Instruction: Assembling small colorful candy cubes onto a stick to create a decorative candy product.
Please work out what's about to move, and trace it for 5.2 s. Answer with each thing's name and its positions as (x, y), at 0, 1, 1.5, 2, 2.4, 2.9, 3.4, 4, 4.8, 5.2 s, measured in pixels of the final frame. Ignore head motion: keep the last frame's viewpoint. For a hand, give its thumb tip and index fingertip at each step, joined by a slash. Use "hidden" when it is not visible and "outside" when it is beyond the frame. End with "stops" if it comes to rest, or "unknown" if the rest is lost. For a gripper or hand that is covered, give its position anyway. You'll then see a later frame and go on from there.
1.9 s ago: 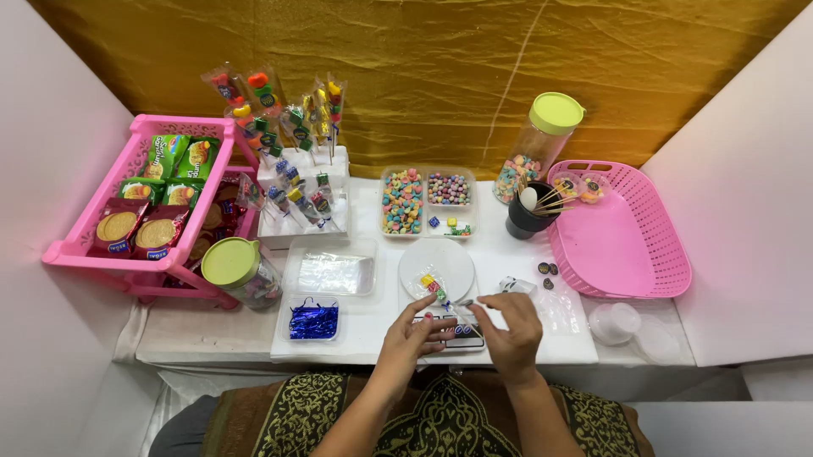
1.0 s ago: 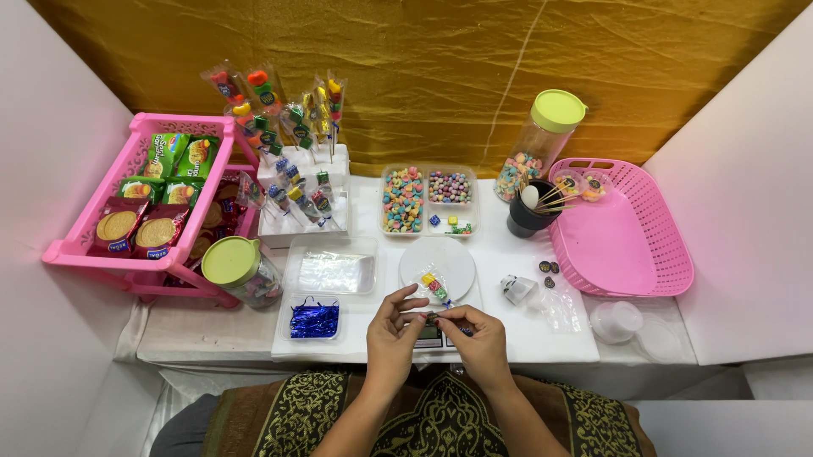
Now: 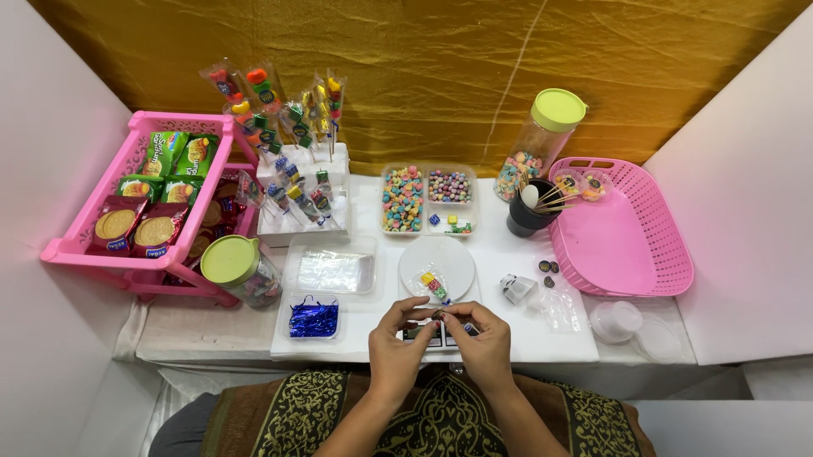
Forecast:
wrapped candy cube skewer with yellow top: (436, 288) (436, 288) (436, 288) (436, 288) (436, 288) (438, 288) (446, 304) (440, 313) stops
left hand: (437, 324)/(429, 300) (429, 320)/(429, 322) (425, 317)/(432, 316) (437, 322)/(427, 292) (423, 319)/(429, 314) (433, 310)/(423, 295) (442, 327)/(443, 301) (444, 328)/(439, 303) (451, 328)/(444, 304) (437, 318)/(438, 309)
right hand: (446, 316)/(443, 310) (441, 316)/(436, 302) (442, 318)/(441, 310) (446, 317)/(438, 314) (464, 305)/(463, 299) (458, 302)/(452, 292) (462, 305)/(457, 298) (462, 310)/(455, 302) (446, 319)/(455, 300) (446, 318)/(450, 304)

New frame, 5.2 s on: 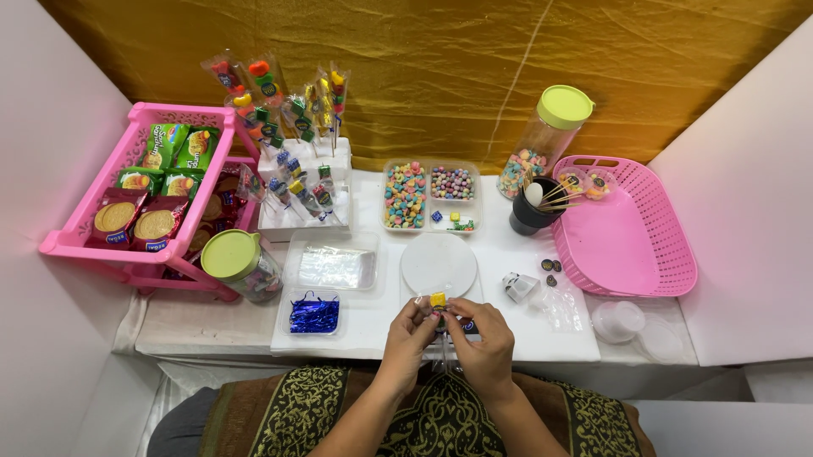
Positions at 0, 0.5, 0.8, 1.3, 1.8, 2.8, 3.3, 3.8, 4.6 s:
wrapped candy cube skewer with yellow top: (440, 312) (443, 317) (435, 314) (443, 317) (415, 302) (418, 297) (403, 294) (397, 298) (384, 297)
small round dark sticker: (441, 314) (442, 316) (435, 311) (443, 316) (412, 298) (414, 289) (399, 289) (392, 292) (379, 292)
left hand: (438, 315)/(438, 306) (441, 319)/(443, 305) (429, 307)/(438, 299) (442, 325)/(440, 300) (421, 307)/(406, 286) (430, 330)/(425, 297) (425, 314)/(415, 302) (414, 314)/(409, 302) (407, 308)/(406, 300)
right hand: (447, 315)/(451, 301) (450, 310)/(455, 295) (444, 314)/(451, 293) (454, 310)/(458, 290) (429, 329)/(428, 324) (454, 313)/(449, 305) (438, 323)/(433, 308) (443, 326)/(436, 314) (449, 316)/(437, 318)

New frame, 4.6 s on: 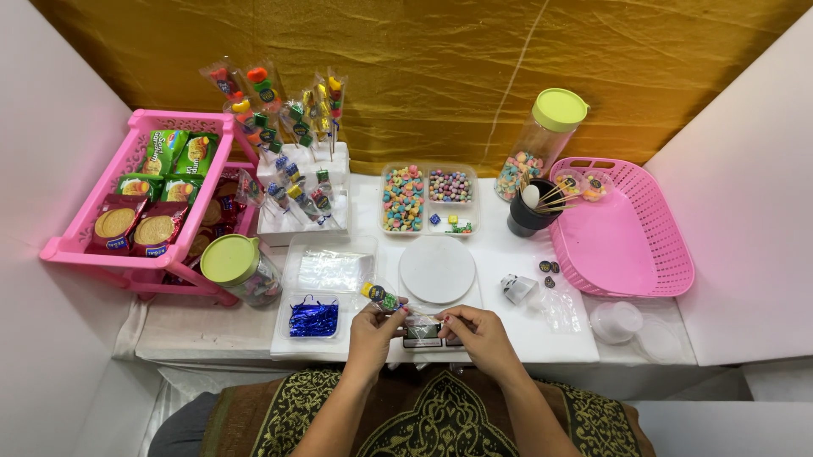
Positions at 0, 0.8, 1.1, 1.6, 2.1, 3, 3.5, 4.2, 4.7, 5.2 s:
wrapped candy cube skewer with yellow top: (382, 298) (357, 289) (285, 264) (285, 224) (290, 214) (291, 216) (287, 216) (285, 215) stops
small round dark sticker: (377, 293) (349, 285) (280, 262) (286, 224) (291, 214) (291, 215) (287, 215) (285, 214) stops
left hand: (405, 309)/(404, 301) (382, 301)/(380, 291) (306, 265)/(302, 262) (294, 232)/(282, 226) (299, 225)/(283, 210) (301, 231)/(293, 222) (299, 226)/(291, 222) (295, 226)/(287, 220) (285, 220)/(272, 209) (284, 226)/(279, 208)
right hand: (447, 317)/(435, 318) (460, 307)/(451, 299) (480, 293)/(470, 291) (474, 292)/(464, 291) stops

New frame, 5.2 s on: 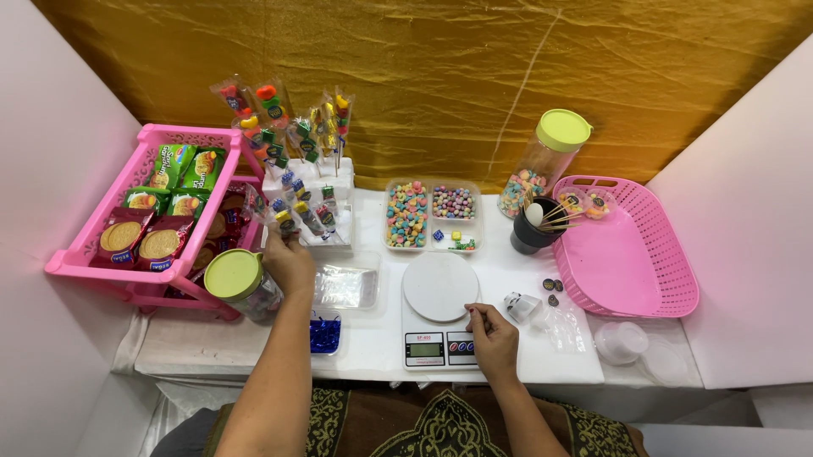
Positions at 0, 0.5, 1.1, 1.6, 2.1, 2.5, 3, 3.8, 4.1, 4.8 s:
wrapped candy cube skewer with yellow top: (287, 225) (287, 221) (293, 229) (289, 230) (288, 230) (289, 231) (311, 238) (340, 222) (339, 221) (344, 216)
small round dark sticker: (287, 225) (287, 221) (293, 227) (288, 229) (287, 229) (288, 229) (312, 239) (341, 223) (340, 223) (345, 217)
left hand: (289, 240)/(285, 223) (291, 234)/(275, 217) (296, 241)/(285, 225) (300, 242)/(289, 233) (303, 242)/(291, 240) (303, 242)/(294, 241) (318, 239)/(313, 233) (338, 230)/(336, 222) stops

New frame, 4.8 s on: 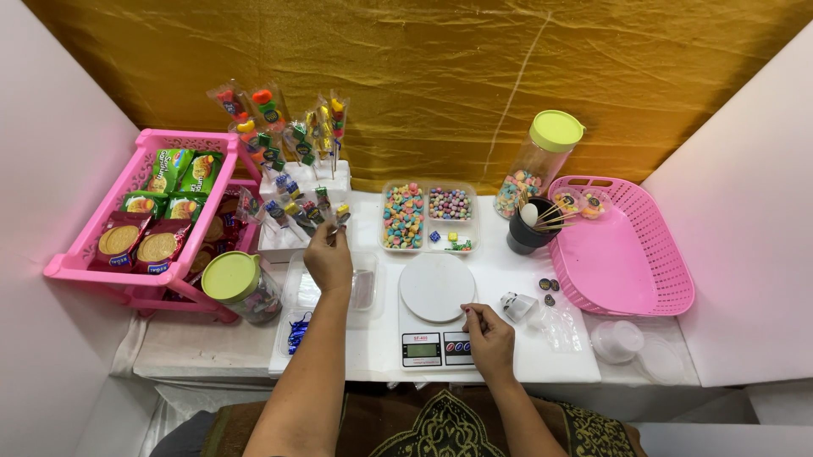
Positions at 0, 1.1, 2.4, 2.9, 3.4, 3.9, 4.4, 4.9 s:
wrapped candy cube skewer with yellow top: (340, 217) (341, 223) (345, 223) (355, 209) (348, 188) stops
small round dark sticker: (342, 218) (342, 225) hidden (354, 208) (347, 186) (342, 187) (346, 185) (349, 186)
left hand: (340, 231)/(337, 220) (340, 239)/(336, 240) (343, 274)/(338, 249) stops
right hand: (469, 312)/(462, 308) (468, 313)/(461, 309) (347, 243)/(350, 227) (349, 223)/(350, 222) (348, 200)/(348, 201) (345, 204)/(344, 204) (345, 207)/(348, 203) (379, 238)/(376, 229)

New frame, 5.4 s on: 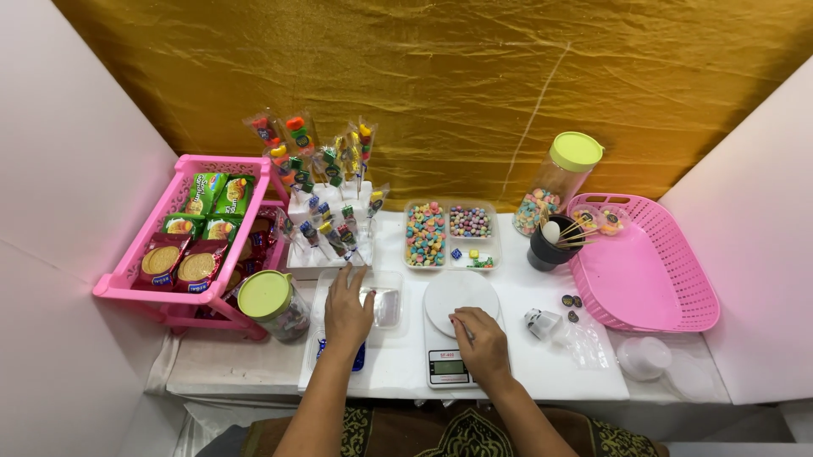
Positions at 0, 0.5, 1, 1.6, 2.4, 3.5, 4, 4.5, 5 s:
bare wooden skewer: hidden hidden hidden hidden (602, 241) (491, 302) (478, 305) (471, 318) (471, 320)
left hand: (368, 293)/(365, 267) (431, 341)/(437, 320) (438, 364)/(439, 340) (437, 365)/(438, 340) (435, 363)/(437, 340) (471, 270)/(471, 261) (449, 290)/(447, 285) (441, 285)/(435, 285) (441, 289)/(435, 287)
right hand: (456, 321)/(450, 315) (461, 333)/(456, 323) (463, 335)/(455, 325) (588, 255)/(602, 232) (634, 257)/(635, 250) (503, 340)/(492, 331) (495, 337)/(486, 328) (487, 342)/(480, 332) (488, 343)/(480, 332)

